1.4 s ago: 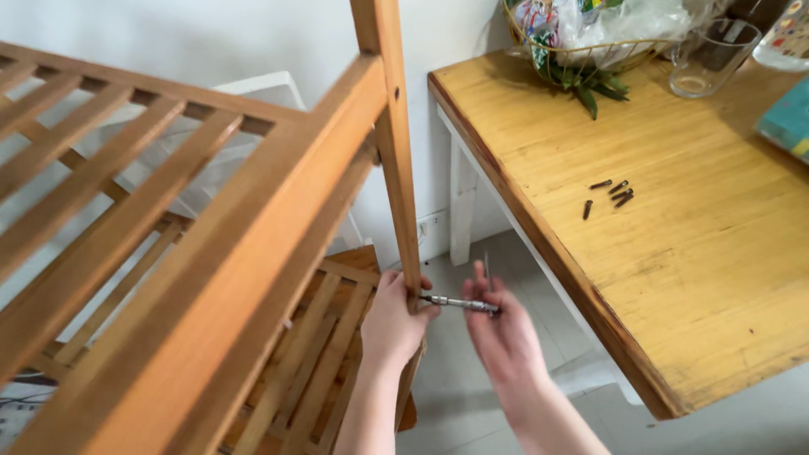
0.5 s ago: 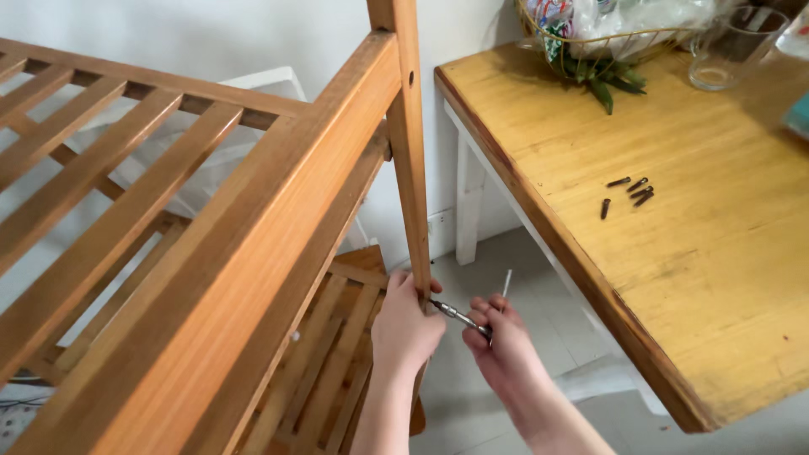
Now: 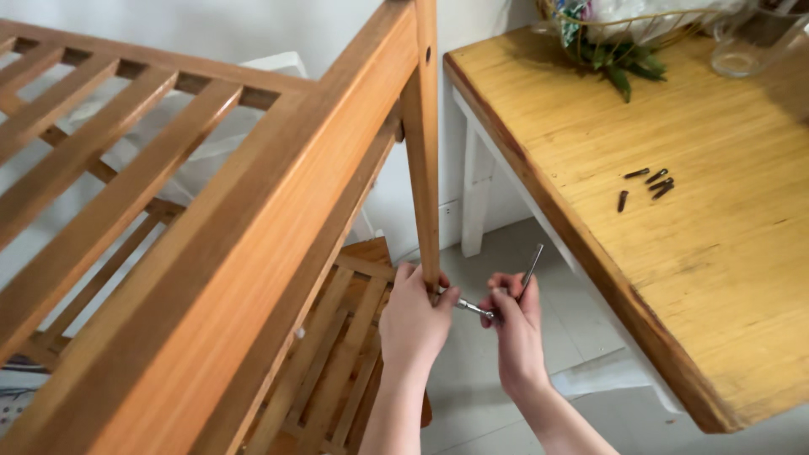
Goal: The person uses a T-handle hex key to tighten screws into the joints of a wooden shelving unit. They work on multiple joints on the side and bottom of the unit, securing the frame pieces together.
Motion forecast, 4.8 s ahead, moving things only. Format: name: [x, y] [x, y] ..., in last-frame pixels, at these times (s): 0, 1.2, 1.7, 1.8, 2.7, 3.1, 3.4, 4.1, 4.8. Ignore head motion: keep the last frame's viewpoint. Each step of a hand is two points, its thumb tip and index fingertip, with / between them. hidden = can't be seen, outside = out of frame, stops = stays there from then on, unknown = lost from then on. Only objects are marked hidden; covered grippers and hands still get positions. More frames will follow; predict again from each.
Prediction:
metal T-handle hex key: [483, 312] [484, 303] [486, 309] [487, 307] [495, 307] [495, 303] [472, 307] [495, 299] [483, 302]
slatted wooden shelving unit: [259, 217] [231, 221] [240, 215] [244, 211] [243, 215] [237, 214] [227, 210] [227, 208] [221, 214]
left hand: [455, 290]/[441, 287] [443, 308]/[437, 271] [437, 298]/[408, 274] [439, 297]/[416, 271] [438, 302]/[448, 289] [436, 305]/[444, 292] [434, 307]/[442, 293] [441, 302]/[448, 286] [436, 304]/[441, 297]
right hand: [500, 296]/[510, 293] [512, 303]/[507, 322] [503, 324]/[496, 312] [499, 322]/[499, 314] [511, 295]/[487, 290] [509, 285]/[486, 298] [495, 321]/[483, 316] [516, 256]/[505, 262] [494, 278]/[492, 274]

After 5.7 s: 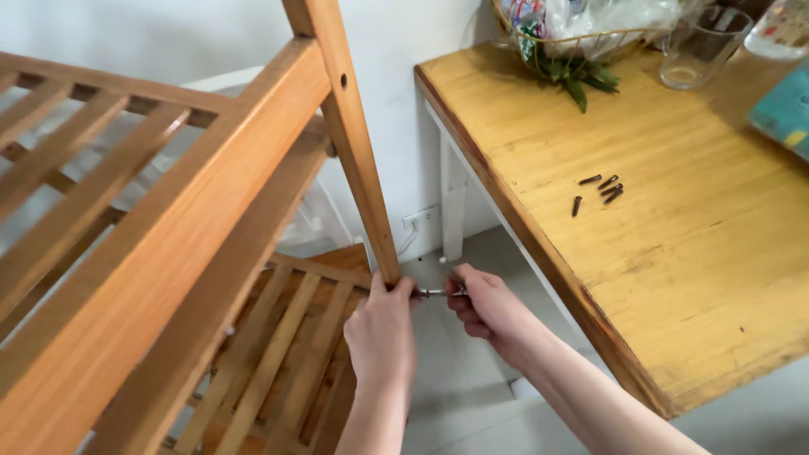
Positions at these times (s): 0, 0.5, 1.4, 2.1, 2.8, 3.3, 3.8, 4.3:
metal T-handle hex key: [445, 292] [448, 310] [460, 303] [455, 305] [462, 306] [449, 307] stops
slatted wooden shelving unit: [193, 234] [169, 225] [187, 231] [191, 224] [198, 207] [192, 216] [200, 221] [222, 227]
left hand: [404, 305]/[409, 298] [406, 304]/[406, 298] [400, 305]/[409, 296] [396, 312]/[409, 281] [399, 306]/[379, 281] [396, 306]/[384, 277] [394, 306]/[386, 283] [392, 306]/[387, 284]
right hand: [458, 278]/[453, 297] [443, 308]/[455, 324] [454, 341]/[443, 293] [456, 316]/[452, 305] [475, 306]/[468, 307] [466, 307]/[455, 308] stops

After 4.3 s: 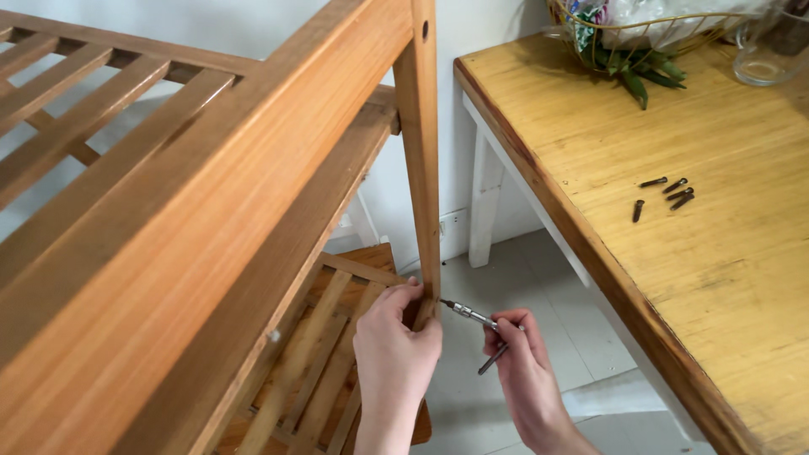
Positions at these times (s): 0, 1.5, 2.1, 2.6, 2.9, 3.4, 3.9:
metal T-handle hex key: [483, 321] [477, 320] [477, 322] [467, 307] [459, 307] [476, 316] [470, 316]
slatted wooden shelving unit: [248, 217] [262, 224] [284, 233] [260, 223] [270, 234] [259, 238] [239, 212]
left hand: [428, 315]/[421, 290] [422, 322]/[417, 279] [422, 330]/[418, 280] [419, 326]/[417, 282] [432, 308]/[402, 268] [425, 334]/[460, 274] [432, 322]/[441, 302]
right hand: [505, 324]/[493, 324] [480, 331]/[468, 305] [477, 326]/[463, 317] [477, 324]/[465, 297] [482, 340]/[464, 297] [504, 350]/[493, 330] [479, 333]/[486, 328]

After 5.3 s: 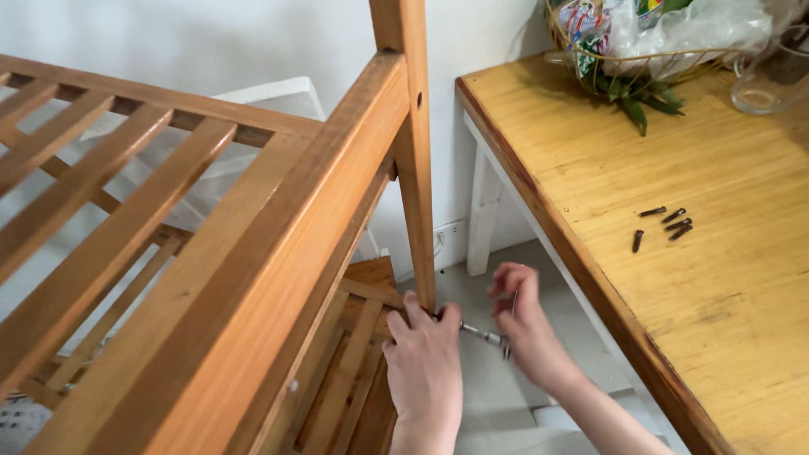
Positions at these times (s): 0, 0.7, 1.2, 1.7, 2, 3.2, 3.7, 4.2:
metal T-handle hex key: [493, 339] [498, 332] [472, 335] [488, 342] [496, 336] [493, 331] [489, 322] [479, 330]
slatted wooden shelving unit: [260, 263] [248, 249] [249, 247] [257, 247] [261, 251] [251, 253] [270, 258] [246, 245]
left hand: [433, 339]/[439, 314] [428, 341]/[435, 317] [432, 339]/[440, 311] [444, 335]/[445, 319] [439, 333]/[441, 320] [431, 344]/[437, 320] [434, 338]/[446, 302] [428, 353]/[449, 297]
right hand: [497, 317]/[502, 286] [487, 322]/[494, 315] [488, 359]/[486, 352] [502, 353]/[487, 340] [516, 341]/[494, 322] [510, 305]/[501, 317] [495, 302]/[501, 300] [497, 306]/[496, 307]

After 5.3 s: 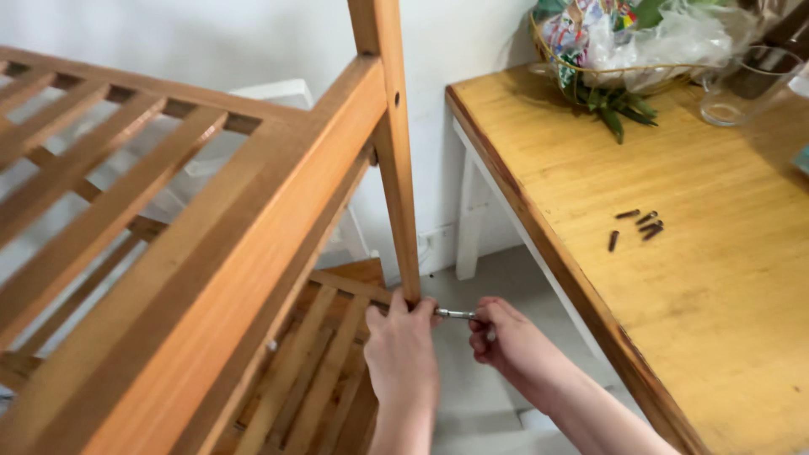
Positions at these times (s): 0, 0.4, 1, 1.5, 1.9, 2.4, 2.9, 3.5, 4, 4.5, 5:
metal T-handle hex key: [463, 315] [465, 327] [483, 319] [469, 319] [443, 329] [455, 333] [460, 340] [454, 329] stops
slatted wooden shelving unit: [240, 248] [210, 256] [261, 231] [243, 235] [251, 247] [290, 257] [278, 254] [283, 262] [292, 260] [284, 268] [280, 248]
left hand: [433, 320]/[431, 309] [430, 323]/[432, 309] [417, 331]/[391, 281] [405, 335]/[403, 283] [404, 345]/[398, 286] [409, 355]/[409, 301] [433, 347]/[411, 295] [411, 351]/[416, 297] [414, 357]/[411, 297] [411, 355]/[409, 298] [444, 344]/[426, 319]
right hand: [482, 312]/[477, 317] [470, 339]/[474, 335] [483, 329]/[467, 296] [474, 340]/[486, 331] [479, 370]/[469, 363] [488, 367]/[485, 362] [479, 370]/[470, 365] [497, 360]/[493, 354] [488, 368]/[495, 350] [479, 363]/[471, 357] [486, 363]/[471, 356]

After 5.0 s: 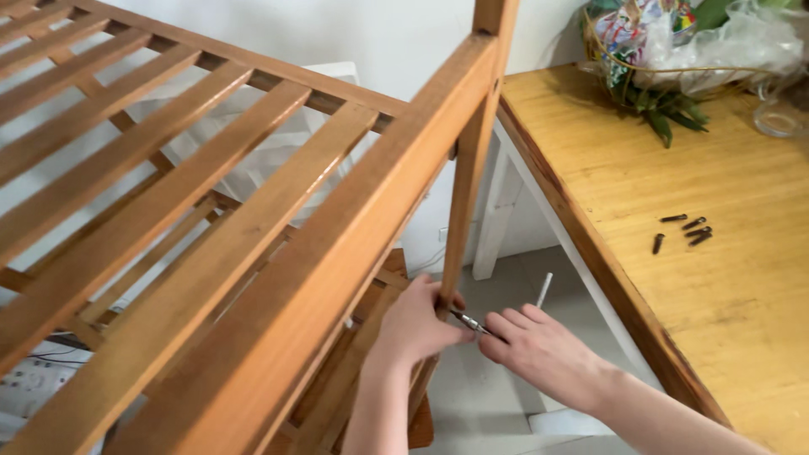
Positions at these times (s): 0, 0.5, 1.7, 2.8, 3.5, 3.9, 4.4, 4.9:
metal T-handle hex key: [479, 327] [499, 337] [495, 325] [502, 336] [508, 337] [477, 335] [475, 341] [491, 343]
slatted wooden shelving unit: [315, 233] [303, 232] [288, 229] [285, 239] [278, 235] [290, 229] [324, 238] [304, 230]
left hand: [472, 337]/[454, 312] [470, 314]/[452, 309] [472, 303]/[446, 297] [465, 297]/[450, 296] [475, 306]/[451, 306] [469, 319]/[451, 305] [486, 304]/[459, 304] [418, 349]/[416, 310]
right hand: [512, 358]/[498, 350] [520, 344]/[488, 307] [532, 328]/[528, 345] [495, 334]/[496, 329] [510, 321]/[494, 330] [495, 344]/[485, 334] [474, 356]/[480, 344] [492, 350]/[491, 354]

